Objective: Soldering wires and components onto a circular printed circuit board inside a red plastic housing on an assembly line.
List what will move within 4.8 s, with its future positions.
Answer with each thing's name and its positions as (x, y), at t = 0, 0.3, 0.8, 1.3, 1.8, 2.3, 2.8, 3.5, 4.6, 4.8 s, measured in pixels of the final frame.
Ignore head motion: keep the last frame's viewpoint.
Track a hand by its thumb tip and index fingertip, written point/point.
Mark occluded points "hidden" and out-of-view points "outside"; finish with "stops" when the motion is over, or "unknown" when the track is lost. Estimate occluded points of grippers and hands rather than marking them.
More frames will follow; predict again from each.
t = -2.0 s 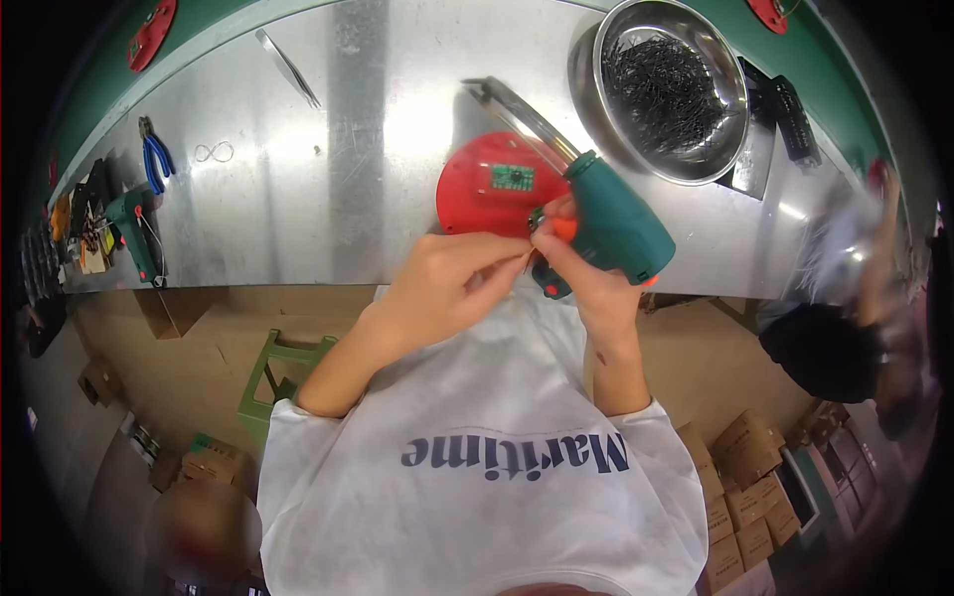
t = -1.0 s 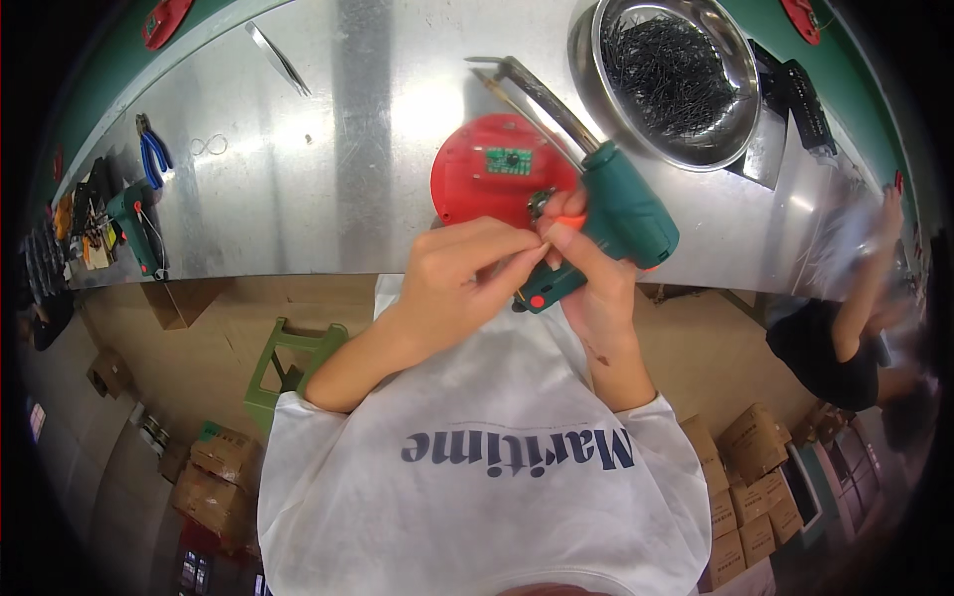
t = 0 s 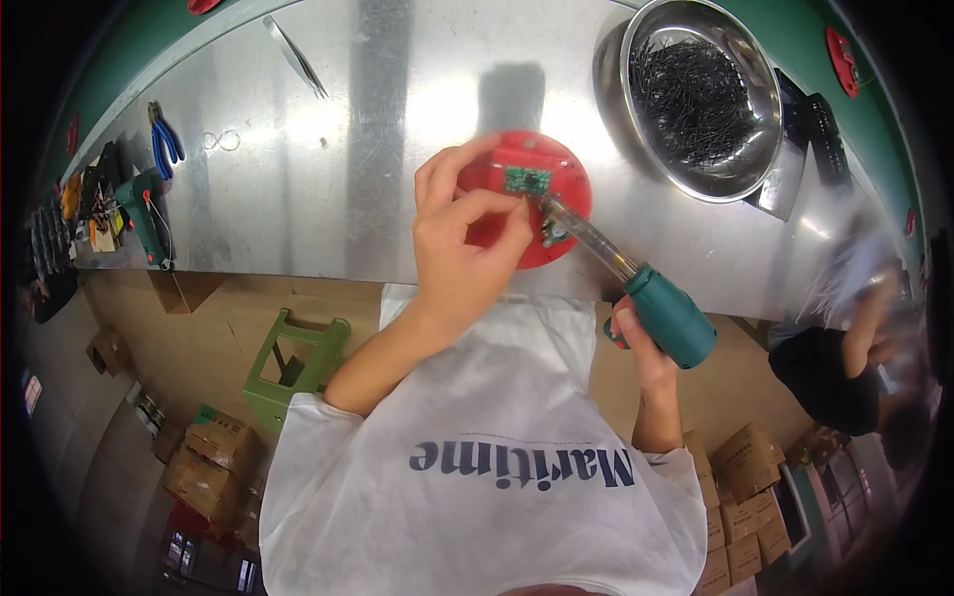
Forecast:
green soldering gun: (659, 307) (658, 309) (672, 306) (670, 309) (663, 302) (661, 315) (686, 318) (685, 310) (735, 328) (718, 316)
red round housing with circuit board: (525, 198) (524, 197) (525, 193) (533, 188) (525, 190) (527, 190) (530, 186) (559, 166) hidden hidden
red round housing with circuit board: (204, 4) hidden hidden hidden hidden hidden hidden hidden (516, 182) (535, 196)
left hand: (519, 208)/(518, 204) (523, 207)/(520, 204) (520, 208)/(517, 205) (518, 208)/(515, 205) (519, 209)/(519, 205) (522, 207)/(519, 207) (518, 210)/(515, 207) (544, 207)/(520, 149) (487, 171)/(546, 126) (541, 197)/(596, 162)
right hand: (615, 319)/(623, 302) (615, 318)/(624, 300) (635, 321)/(630, 299) (635, 327)/(630, 297) (627, 317)/(624, 309) (618, 321)/(619, 307) (656, 332)/(655, 282) (662, 320)/(650, 297) (721, 330)/(714, 310) (702, 317)/(689, 297)

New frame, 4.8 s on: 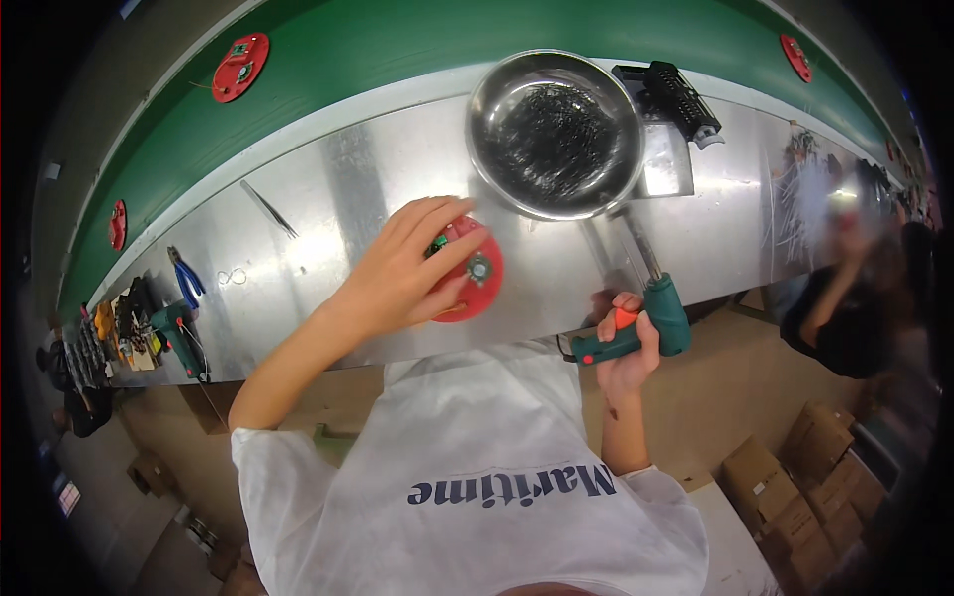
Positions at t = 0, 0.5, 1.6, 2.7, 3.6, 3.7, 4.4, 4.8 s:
green soldering gun: (663, 308) (663, 306) (567, 269) (570, 267) (538, 264) (538, 265) (534, 266) (530, 266)
left hand: (454, 268)/(478, 228) (547, 154)/(540, 147) (486, 349)/(486, 333) (464, 314)/(470, 306) (471, 326)/(471, 311) stops
right hand: (647, 316)/(630, 304) (652, 314)/(630, 302) (514, 315)/(530, 278) (512, 310)/(525, 270) (487, 311)/(494, 272) (487, 311)/(495, 272) (486, 302)/(493, 278) (485, 303)/(494, 274)

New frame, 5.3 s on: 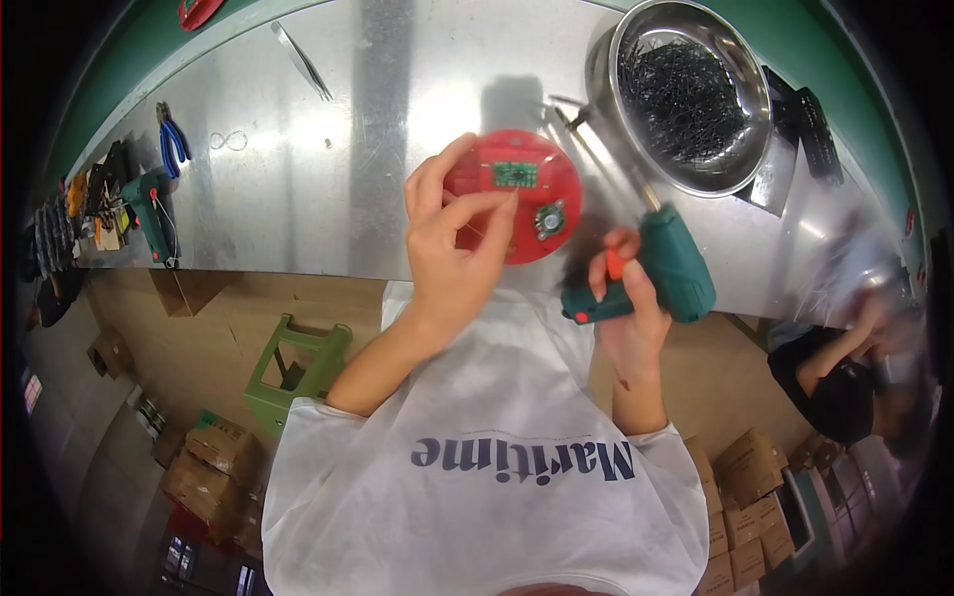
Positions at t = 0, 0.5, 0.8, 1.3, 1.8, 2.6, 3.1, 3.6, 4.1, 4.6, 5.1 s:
green soldering gun: (671, 259) (664, 292) (663, 292) (662, 288) (671, 293) (685, 303) (685, 305) (740, 327) (755, 338) (718, 308) (718, 309)
red round housing with circuit board: (514, 195) (512, 190) (513, 189) (511, 187) (510, 185) (522, 174) outside outside stops
red round housing with circuit board: (198, 10) (198, 10) (198, 10) (198, 10) (198, 10) (198, 10) (198, 10) outside (482, 102) (546, 180) (546, 180)
right hand: (627, 264)/(623, 247) (617, 304)/(622, 286) (615, 302)/(621, 288) (620, 296)/(622, 277) (631, 308)/(628, 279) (657, 319)/(651, 282) (662, 311)/(652, 293) (718, 321)/(713, 305) (740, 313)/(740, 302) (703, 309)/(687, 292) (703, 309)/(688, 292)

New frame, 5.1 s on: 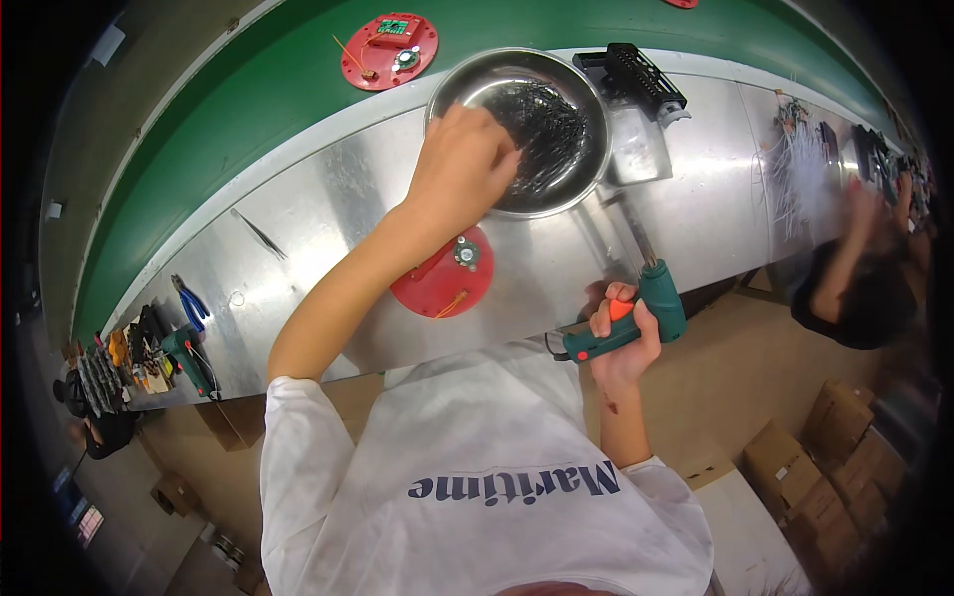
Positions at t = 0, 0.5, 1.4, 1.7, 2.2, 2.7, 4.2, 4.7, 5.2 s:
green soldering gun: (659, 297) (642, 303) (589, 286) (599, 281) (518, 281) (498, 284) (586, 331) stops
red round housing with circuit board: (443, 268) (443, 268) (443, 268) (443, 268) (425, 286) (420, 291) (429, 291) stops
left hand: (512, 156)/(503, 152) (485, 275)/(483, 263) (466, 336)/(457, 325) (454, 303)/(451, 288) (443, 329)/(448, 318) (446, 342)/(449, 327) (429, 301)/(426, 298) (430, 301)/(424, 299) unknown
right hand: (643, 304)/(622, 295) (607, 317)/(599, 300) (529, 329)/(543, 291) (541, 322)/(557, 285) (469, 319)/(477, 284) (455, 320)/(458, 288) (547, 356)/(548, 332) (550, 345)/(548, 330) (554, 348)/(552, 332)

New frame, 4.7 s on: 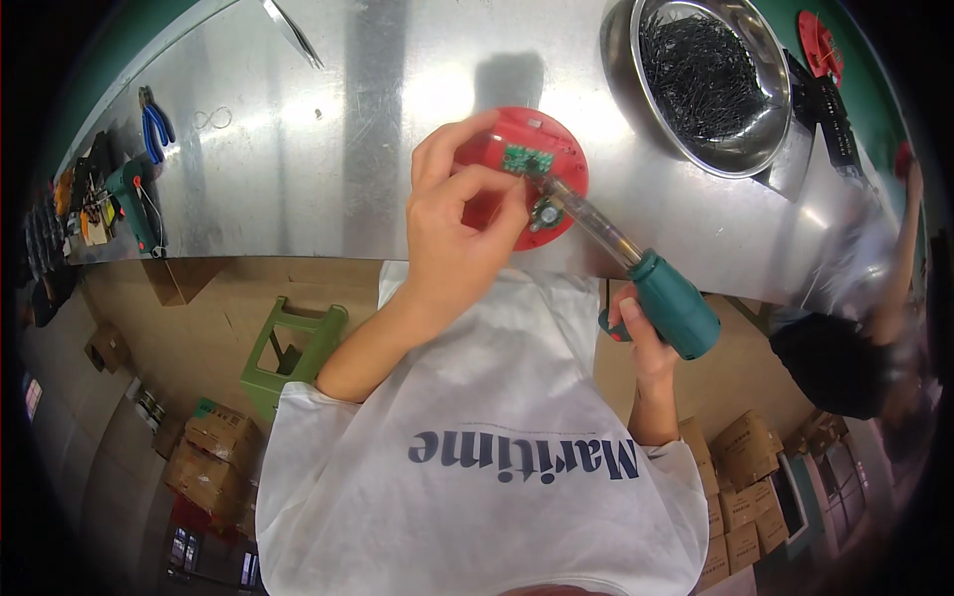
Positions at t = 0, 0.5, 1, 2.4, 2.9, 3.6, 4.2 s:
green soldering gun: (666, 298) (664, 294) (688, 290) (706, 287) stops
right hand: (626, 298)/(627, 279) (621, 299)/(625, 281) (656, 304)/(648, 274) (688, 299)/(666, 280) stops

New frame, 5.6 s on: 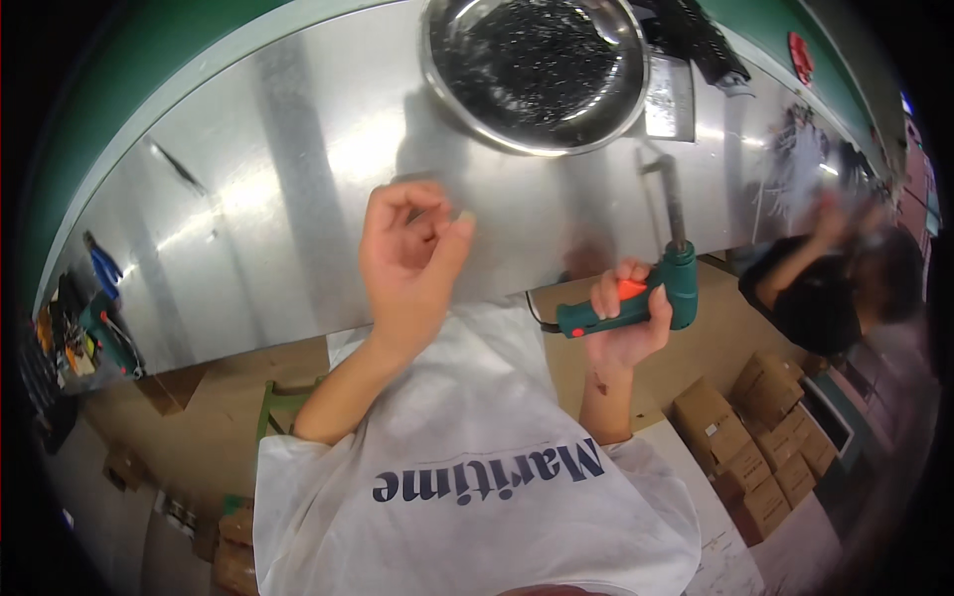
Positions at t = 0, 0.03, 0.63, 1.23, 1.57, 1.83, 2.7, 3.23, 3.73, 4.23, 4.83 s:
green soldering gun: (677, 280) (686, 281) (701, 267) (699, 267) (699, 268) (699, 270) (662, 288) (639, 274) (624, 244) (728, 290) (687, 320)
left hand: (469, 223)/(445, 196) (470, 227)/(444, 201) (503, 258)/(488, 235) (484, 247)/(480, 223) (484, 245)/(480, 221) (483, 246)/(481, 221) (439, 254)/(429, 243) (349, 243)/(363, 260) (351, 238)/(379, 250) (364, 235)/(379, 247) (369, 234)/(383, 243)
right hand: (659, 289)/(631, 274) (671, 288)/(646, 273) (691, 262)/(669, 256) (687, 261)/(663, 255) (687, 261)/(662, 254) (687, 264)/(665, 254) (643, 305)/(615, 282) (617, 298)/(586, 278) (634, 264)/(601, 270) (707, 268)/(698, 255) (662, 350)/(647, 303)

